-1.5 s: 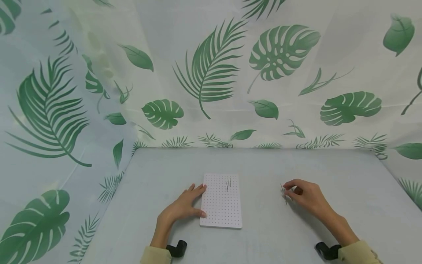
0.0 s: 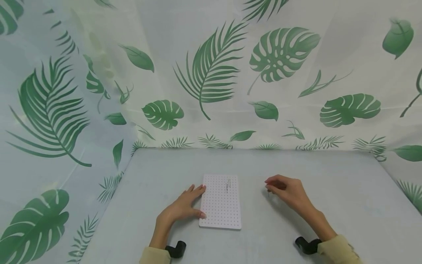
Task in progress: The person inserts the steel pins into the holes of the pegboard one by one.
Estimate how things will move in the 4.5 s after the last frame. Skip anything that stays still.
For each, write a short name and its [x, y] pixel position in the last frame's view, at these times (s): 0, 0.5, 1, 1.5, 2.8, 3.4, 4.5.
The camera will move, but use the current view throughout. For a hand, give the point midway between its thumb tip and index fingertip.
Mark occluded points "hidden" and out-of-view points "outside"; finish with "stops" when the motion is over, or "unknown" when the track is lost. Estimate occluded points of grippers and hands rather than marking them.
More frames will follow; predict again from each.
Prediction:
thin steel pin: [268, 190] [255, 186] [244, 185] [235, 183] [234, 184] stops
right hand: [273, 185] [262, 183] [251, 181] [243, 182] [243, 185] [255, 186] [276, 190]

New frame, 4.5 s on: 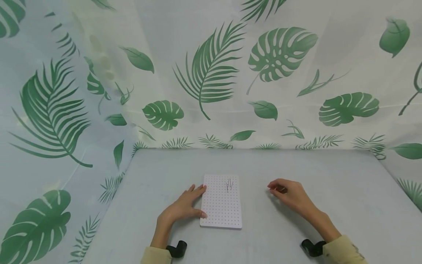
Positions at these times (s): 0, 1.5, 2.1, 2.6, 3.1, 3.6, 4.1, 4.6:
thin steel pin: [282, 190] [282, 190] [282, 190] [284, 189] [285, 189] [283, 188] [277, 187] [267, 187]
right hand: [276, 189] [287, 191] [287, 190] [290, 188] [291, 186] [288, 184] [283, 183] [273, 182]

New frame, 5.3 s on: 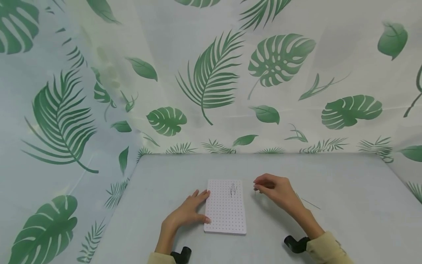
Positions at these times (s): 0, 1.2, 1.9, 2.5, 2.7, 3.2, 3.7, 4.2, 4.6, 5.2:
thin steel pin: [255, 188] [237, 190] [234, 190] [235, 191] [235, 191] [235, 191] hidden hidden hidden hidden
right hand: [261, 185] [245, 189] [243, 191] [250, 191] [254, 191] [267, 193] [283, 195] [296, 196] stops

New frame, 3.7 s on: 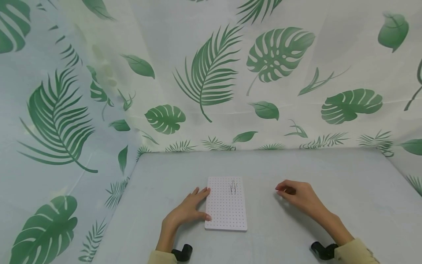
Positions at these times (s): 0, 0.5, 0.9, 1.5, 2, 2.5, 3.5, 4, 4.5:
thin steel pin: [293, 193] [293, 193] [293, 193] [293, 193] [295, 192] [296, 191] [279, 190] [270, 192] [260, 192]
right hand: [284, 192] [297, 192] [301, 193] [299, 193] [301, 193] [304, 193] [285, 188] [276, 189] [266, 188]

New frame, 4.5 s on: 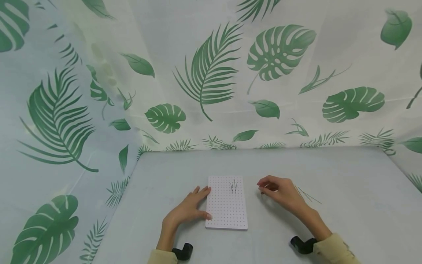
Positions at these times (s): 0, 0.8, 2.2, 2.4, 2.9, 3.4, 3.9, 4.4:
thin steel pin: [260, 191] [241, 188] [232, 189] [234, 188] [235, 188] hidden hidden hidden
right hand: [266, 187] [249, 186] [241, 190] [244, 190] [266, 190] [290, 195] [306, 195] [306, 192]

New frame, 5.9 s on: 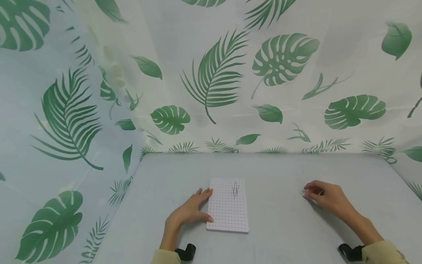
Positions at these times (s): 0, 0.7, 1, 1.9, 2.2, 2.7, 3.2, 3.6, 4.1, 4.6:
thin steel pin: [303, 193] [299, 193] [295, 194] [278, 194] [269, 194] [257, 192] [244, 190] [237, 190] stops
right hand: [311, 192] [305, 192] [302, 193] [285, 193] [277, 193] [263, 190] [251, 189] [245, 190] [244, 192] [249, 194]

